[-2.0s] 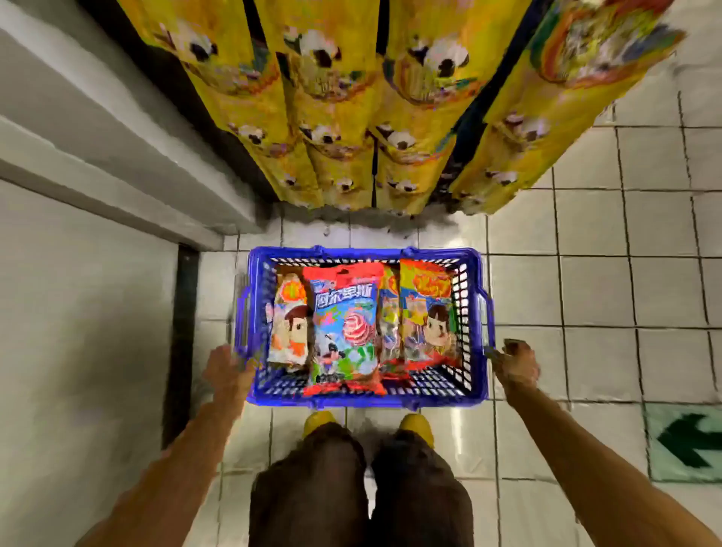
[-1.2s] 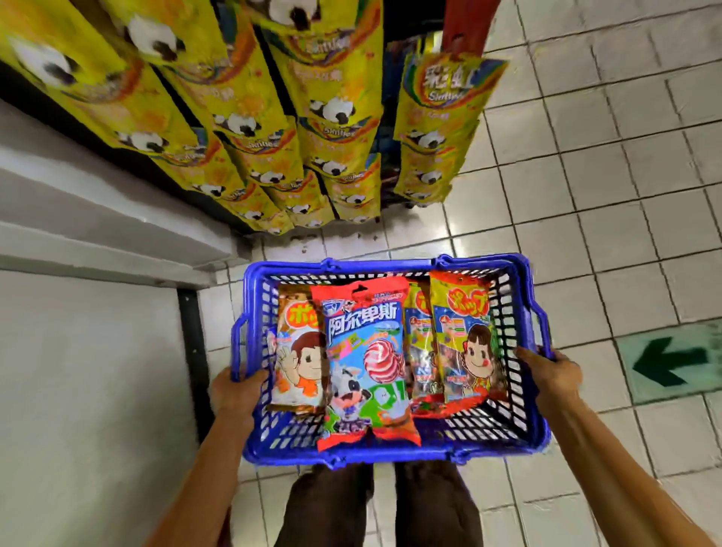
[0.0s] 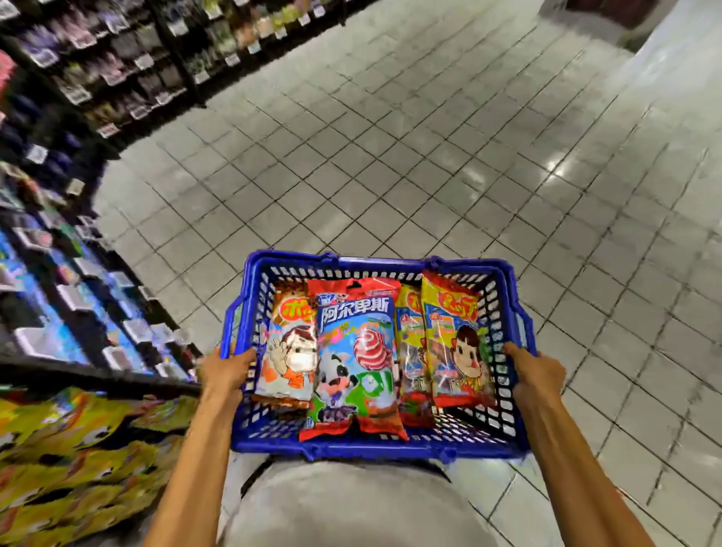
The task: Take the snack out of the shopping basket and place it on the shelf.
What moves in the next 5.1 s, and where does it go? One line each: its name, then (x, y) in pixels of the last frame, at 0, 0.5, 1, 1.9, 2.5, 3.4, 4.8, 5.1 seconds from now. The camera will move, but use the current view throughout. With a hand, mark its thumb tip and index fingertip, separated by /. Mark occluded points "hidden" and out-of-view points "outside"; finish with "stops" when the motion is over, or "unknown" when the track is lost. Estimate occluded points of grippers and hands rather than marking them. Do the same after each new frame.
blue plastic shopping basket: (380, 358) (424, 173) (433, 43) outside outside outside outside outside
yellow and red Peko lollipop bag: (456, 341) (482, 188) (479, 66) outside outside outside outside outside
yellow and red Peko lollipop bag: (413, 350) (448, 176) (452, 46) outside outside outside outside outside
red and blue Alpenliebe candy bag: (353, 358) (401, 182) (414, 59) outside outside outside outside outside
left hand: (255, 351)/(246, 350) (326, 170)/(316, 169) (353, 57)/(341, 61) outside outside outside outside outside
right hand: (499, 342)/(511, 349) (517, 187)/(525, 195) (505, 56)/(513, 62) outside outside outside outside outside

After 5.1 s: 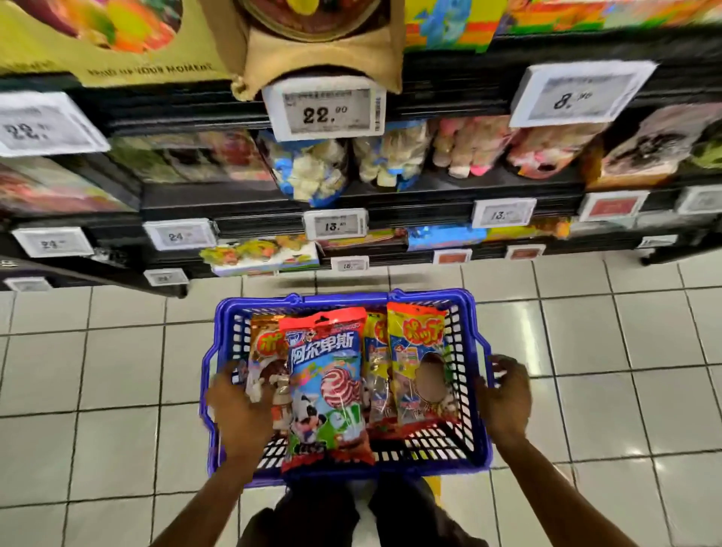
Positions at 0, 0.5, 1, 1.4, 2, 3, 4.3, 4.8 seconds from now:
yellow and red Peko lollipop bag: (421, 368) (421, 362) (511, 407) hidden hidden hidden hidden hidden
left hand: (270, 385)/(244, 368) (428, 364)/(411, 365) (448, 409)/(425, 395) unknown
right hand: (472, 378)/(488, 365) (443, 375)/(434, 373) (590, 317)/(541, 313) unknown

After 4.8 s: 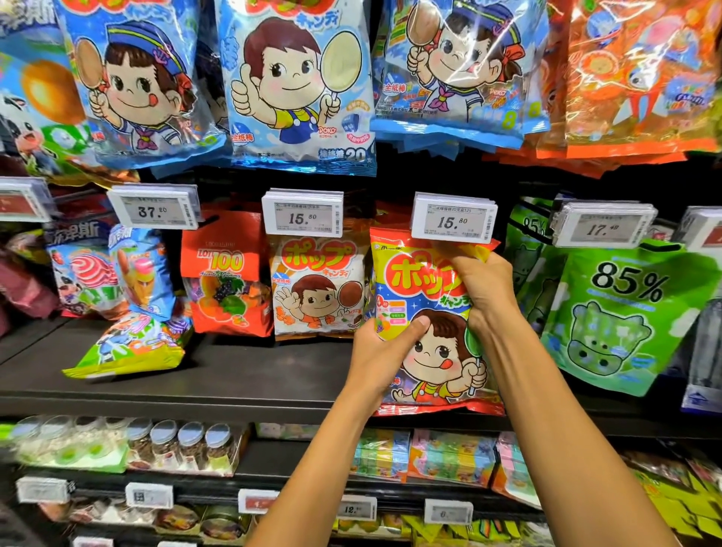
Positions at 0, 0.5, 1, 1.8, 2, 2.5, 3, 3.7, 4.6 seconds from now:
yellow and red Peko lollipop bag: (434, 321) (434, 321) (438, 326) (431, 336) (425, 345) (416, 355) (417, 354) (427, 324) (433, 317)
left hand: (427, 320)/(421, 318) (426, 321)/(420, 318) (430, 327)/(421, 322) (420, 341)/(411, 337) (413, 348)/(405, 342) (412, 360)/(402, 352) (413, 360)/(400, 351) (422, 325)/(411, 323) (424, 318)/(417, 315)
right hand: (437, 261)/(442, 245) (441, 257)/(447, 249) (437, 257)/(444, 254) (432, 271)/(437, 269) (440, 274)/(453, 254) (435, 284)/(434, 267) (428, 280)/(430, 276) (439, 256)/(451, 234) (442, 242)/(449, 228)

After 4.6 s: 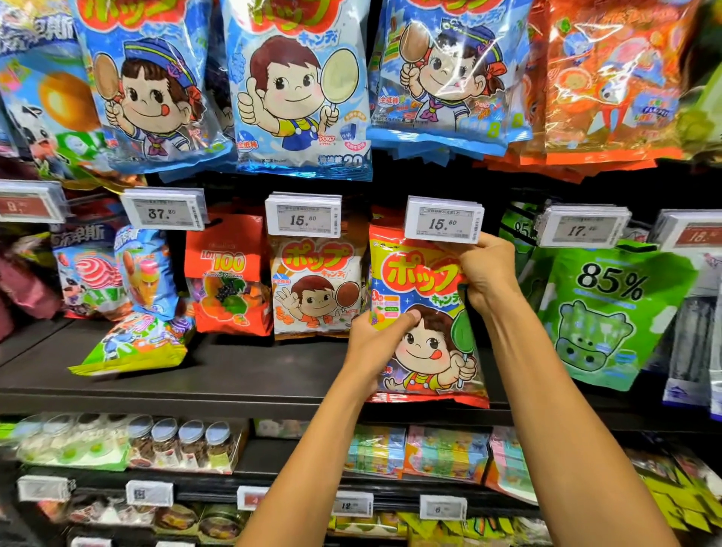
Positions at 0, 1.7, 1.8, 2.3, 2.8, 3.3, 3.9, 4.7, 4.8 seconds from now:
yellow and red Peko lollipop bag: hidden outside outside outside outside outside (346, 476) (426, 321) (425, 319)
left hand: (417, 315)/(411, 313) outside unknown
right hand: (434, 243)/(440, 230) outside unknown

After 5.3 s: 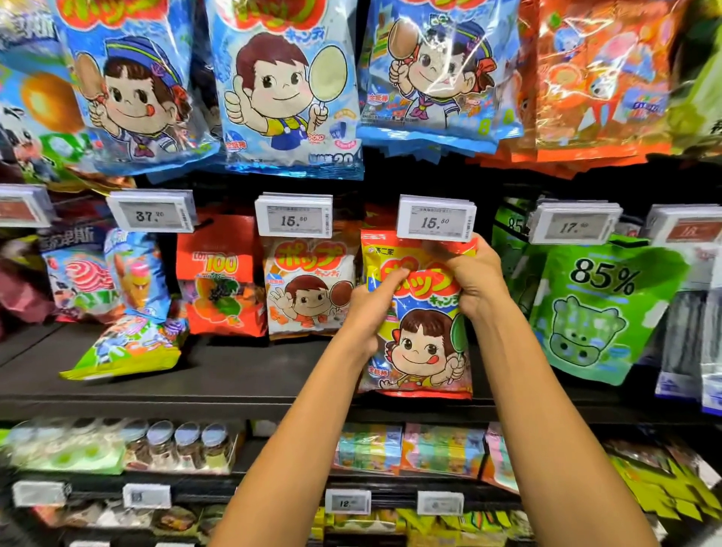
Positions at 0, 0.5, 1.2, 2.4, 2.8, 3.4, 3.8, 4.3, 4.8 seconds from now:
yellow and red Peko lollipop bag: (419, 315) (414, 312) (413, 301) hidden hidden (371, 341) (371, 341) hidden hidden
red and blue Alpenliebe candy bag: hidden hidden hidden hidden outside outside (87, 501) outside outside
left hand: (410, 270)/(406, 283) (414, 291)/(407, 298) (398, 337)/(369, 330) unknown
right hand: (420, 245)/(439, 233) (426, 244)/(457, 236) (449, 315)/(457, 309) unknown

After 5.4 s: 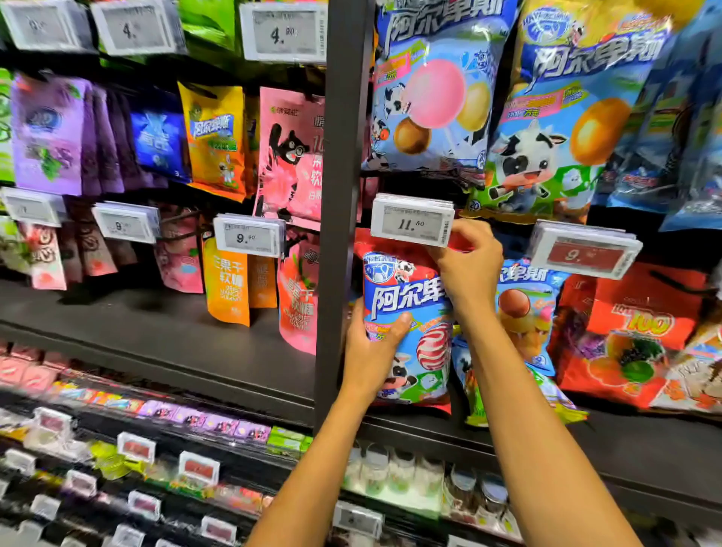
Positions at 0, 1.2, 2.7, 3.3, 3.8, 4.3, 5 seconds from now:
red and blue Alpenliebe candy bag: (406, 321) (407, 317) (429, 331) stops
left hand: (405, 318)/(388, 300) (404, 306)/(392, 302) (468, 532)/(476, 534) unknown
right hand: (425, 239)/(434, 226) (427, 247)/(456, 215) outside unknown

